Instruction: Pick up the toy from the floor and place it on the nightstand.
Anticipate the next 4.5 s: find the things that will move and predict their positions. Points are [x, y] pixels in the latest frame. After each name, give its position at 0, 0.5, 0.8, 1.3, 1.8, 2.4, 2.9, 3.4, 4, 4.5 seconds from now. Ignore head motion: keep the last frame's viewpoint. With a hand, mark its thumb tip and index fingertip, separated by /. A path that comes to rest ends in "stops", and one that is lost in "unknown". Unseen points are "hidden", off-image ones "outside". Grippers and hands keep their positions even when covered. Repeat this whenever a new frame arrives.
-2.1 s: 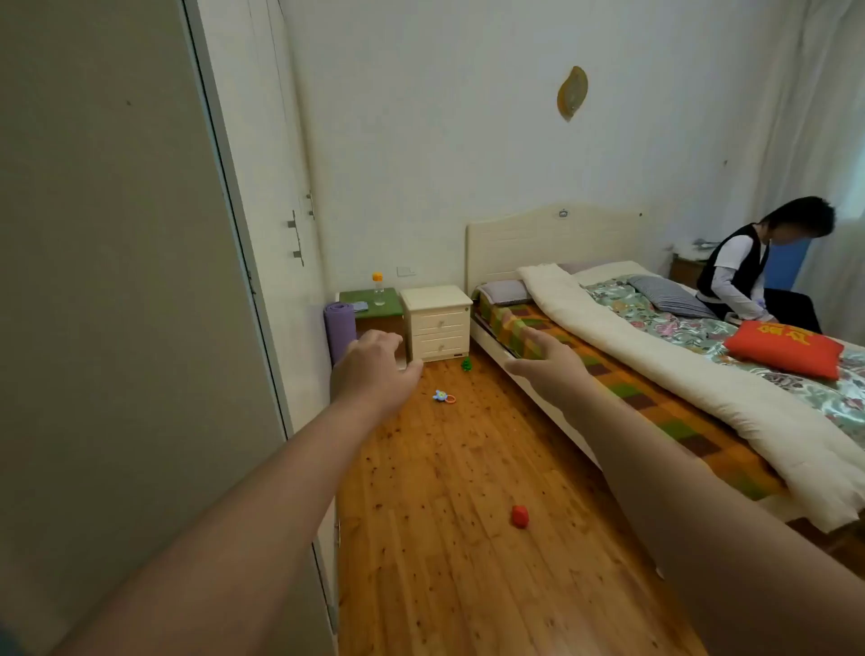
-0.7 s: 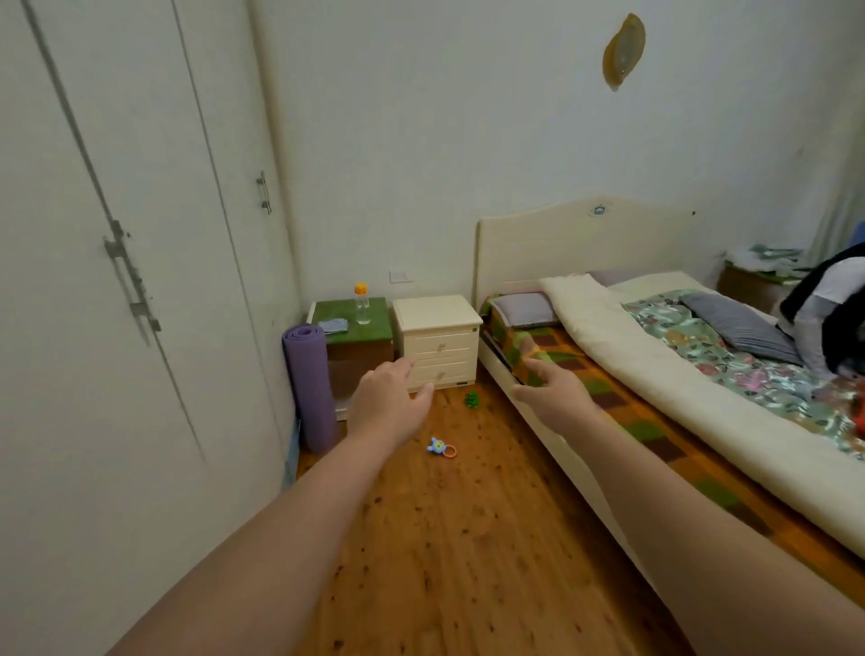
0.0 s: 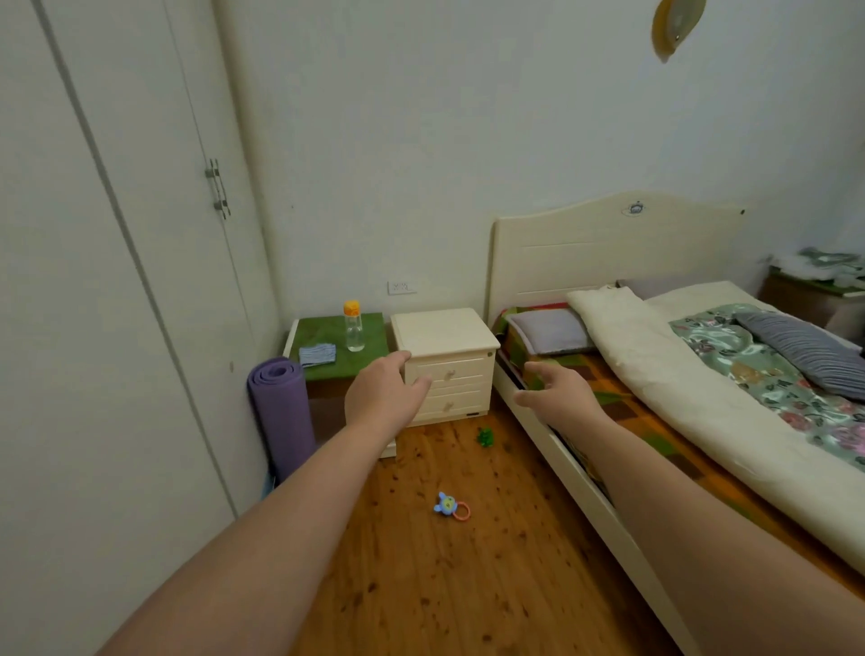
blue rattle with pink ring: [450, 506] [450, 506] [450, 506] [450, 506] [450, 506] [450, 506] [452, 506] [456, 481] [466, 446] [462, 438]
left hand: [428, 367]/[407, 342] [440, 316]/[429, 303] [464, 295]/[454, 289] [461, 301]/[453, 297] [455, 328]/[445, 327] [456, 437]/[447, 440] [449, 501]/[443, 514] [456, 474]/[446, 482] [468, 441]/[456, 442] [463, 433]/[450, 433]
right hand: [510, 393]/[522, 359] [498, 332]/[506, 318] [513, 310]/[517, 302] [500, 305]/[500, 298] [487, 326]/[490, 322] [470, 421]/[468, 418] [459, 492]/[455, 489] [463, 464]/[458, 462] [482, 441]/[496, 431] [479, 430]/[488, 421]

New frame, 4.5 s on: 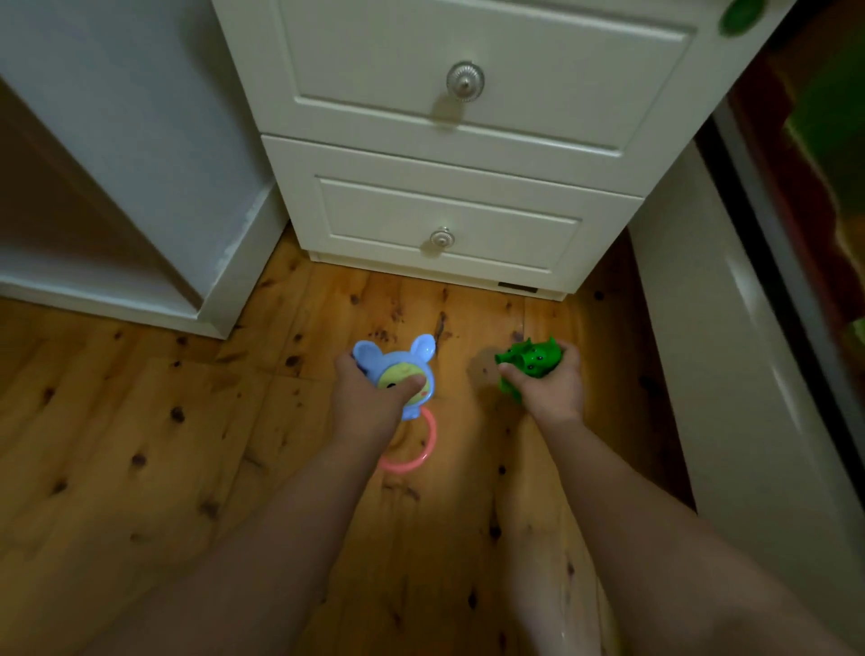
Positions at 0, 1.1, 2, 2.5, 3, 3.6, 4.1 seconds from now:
blue rattle with pink ring: [403, 396] hidden outside outside outside stops
green plastic toy: [530, 364] hidden outside outside outside outside outside

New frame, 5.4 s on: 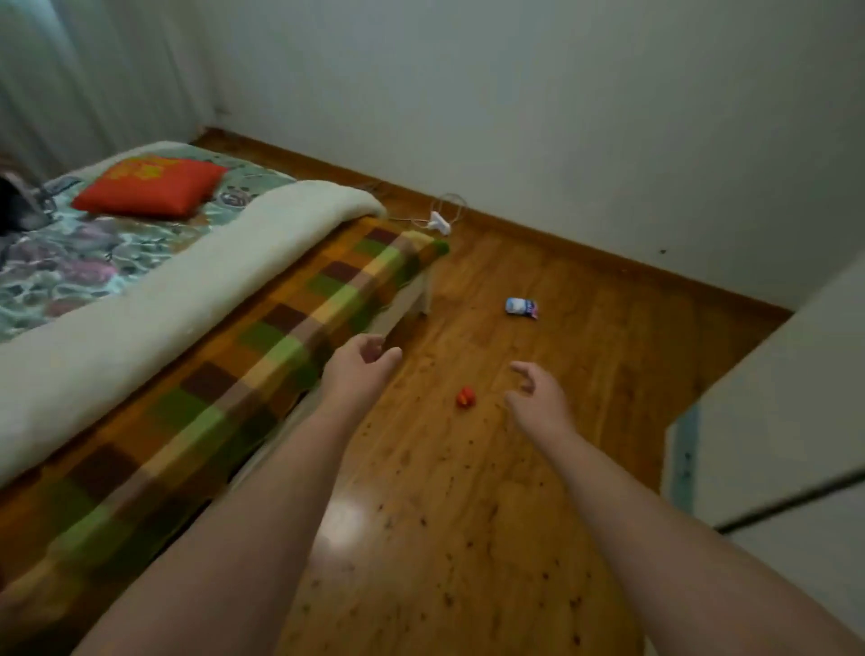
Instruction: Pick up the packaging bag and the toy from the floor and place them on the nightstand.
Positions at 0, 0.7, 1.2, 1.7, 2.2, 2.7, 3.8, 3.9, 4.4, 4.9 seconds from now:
blue and white packaging bag: [522, 307] [522, 307] [522, 307] [522, 307] [522, 307] [522, 307] [522, 307] [522, 307] [525, 308] [527, 285]
left hand: [396, 342]/[383, 332] [522, 292]/[512, 282] [606, 256]/[593, 249] [641, 217]/[626, 216] [646, 170]/[633, 171] [599, 164]/[585, 170] [534, 261]/[528, 271] [531, 278]/[525, 289] [520, 306]/[515, 313] [524, 284]/[519, 291]
right hand: [506, 385]/[508, 360] [603, 355]/[614, 336] [665, 305]/[671, 293] [684, 247]/[686, 239] [685, 193]/[684, 188] [630, 169]/[623, 167] [541, 256]/[531, 257] [535, 272]/[526, 273] [520, 306]/[515, 306] [523, 283]/[514, 283]

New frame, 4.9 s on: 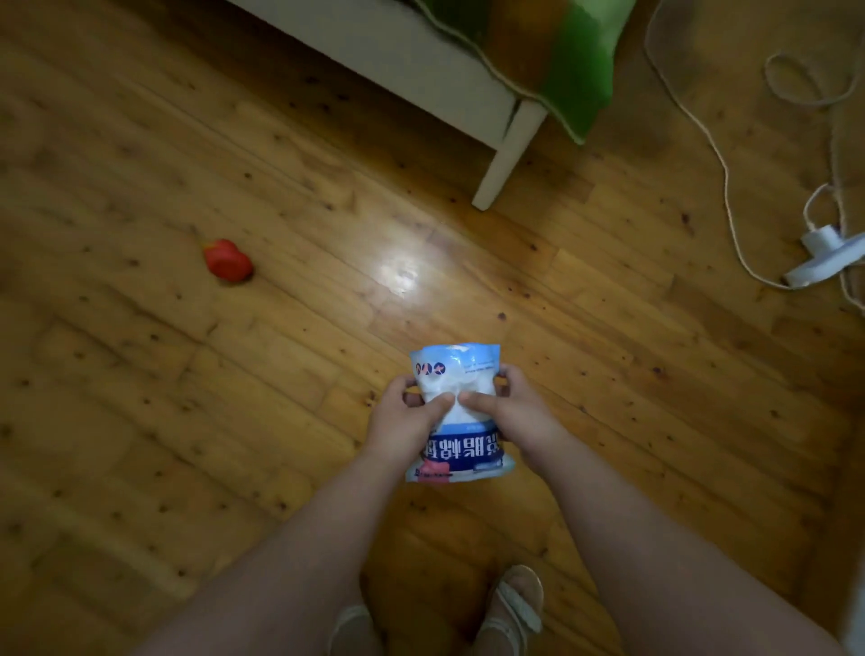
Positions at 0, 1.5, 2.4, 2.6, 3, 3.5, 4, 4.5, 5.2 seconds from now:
red rubber duck: [228, 261] [241, 263] outside hidden hidden hidden hidden hidden hidden
blue and white packaging bag: [459, 413] [290, 250] outside hidden hidden hidden hidden hidden hidden
left hand: [449, 395]/[431, 380] [232, 244]/[226, 257] unknown
right hand: [454, 391]/[474, 369] [273, 222]/[297, 219] unknown

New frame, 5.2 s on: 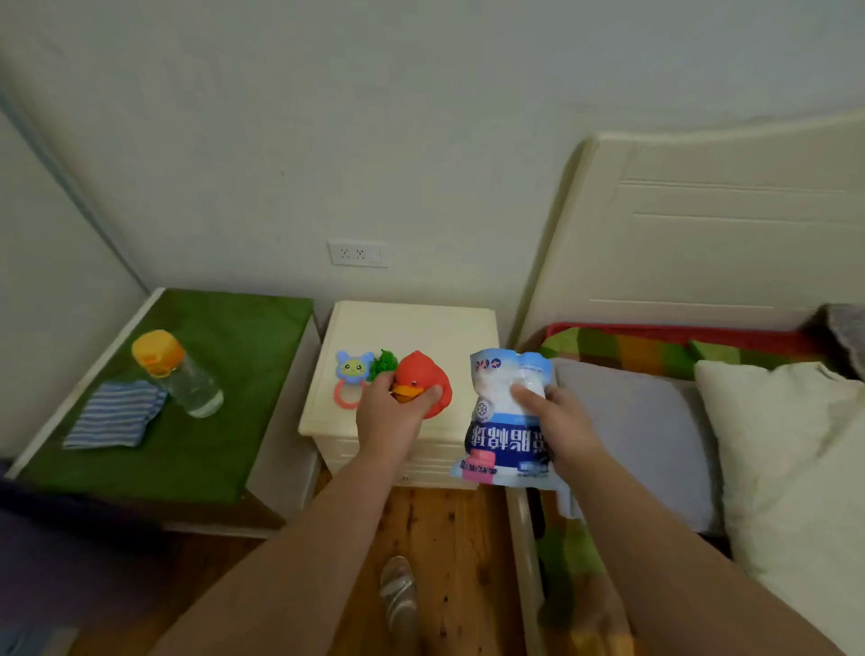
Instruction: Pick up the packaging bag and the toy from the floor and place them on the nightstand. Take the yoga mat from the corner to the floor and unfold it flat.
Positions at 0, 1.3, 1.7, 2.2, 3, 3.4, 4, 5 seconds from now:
blue and white packaging bag: [510, 418] [465, 388] [465, 387] [465, 375] stops
purple yoga mat: [74, 555] [74, 555] [74, 555] [74, 555] [74, 555] [74, 555] [74, 555] [43, 538]
left hand: [438, 386]/[415, 380] [438, 376]/[421, 373] [438, 376]/[419, 372] [443, 362]/[417, 355] [365, 297]/[345, 289] [111, 413]/[85, 405] outside outside
right hand: [509, 389]/[518, 391] [464, 366]/[475, 374] [464, 364]/[476, 374] [474, 357]/[492, 358] [418, 284]/[424, 281] [208, 361]/[226, 345] outside outside

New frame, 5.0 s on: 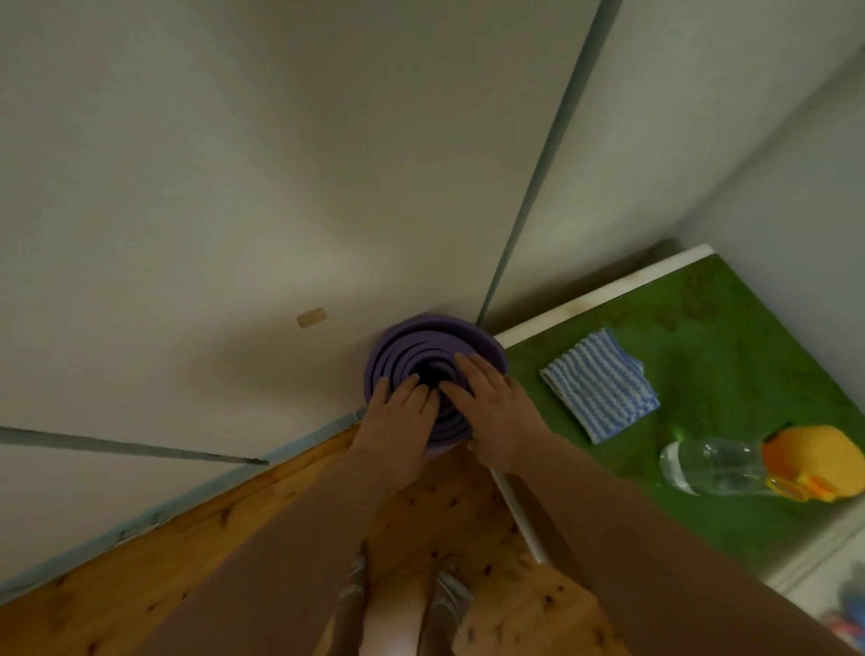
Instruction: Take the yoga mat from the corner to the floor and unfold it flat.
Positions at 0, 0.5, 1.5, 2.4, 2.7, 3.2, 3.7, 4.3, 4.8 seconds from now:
purple yoga mat: [435, 383] [437, 386] [436, 418] [471, 655] outside outside outside outside outside
left hand: [435, 439]/[437, 381] [400, 414]/[426, 391] [423, 454]/[428, 426] outside outside unknown
right hand: [468, 431]/[439, 373] [456, 420]/[435, 386] [450, 450]/[450, 421] outside outside unknown

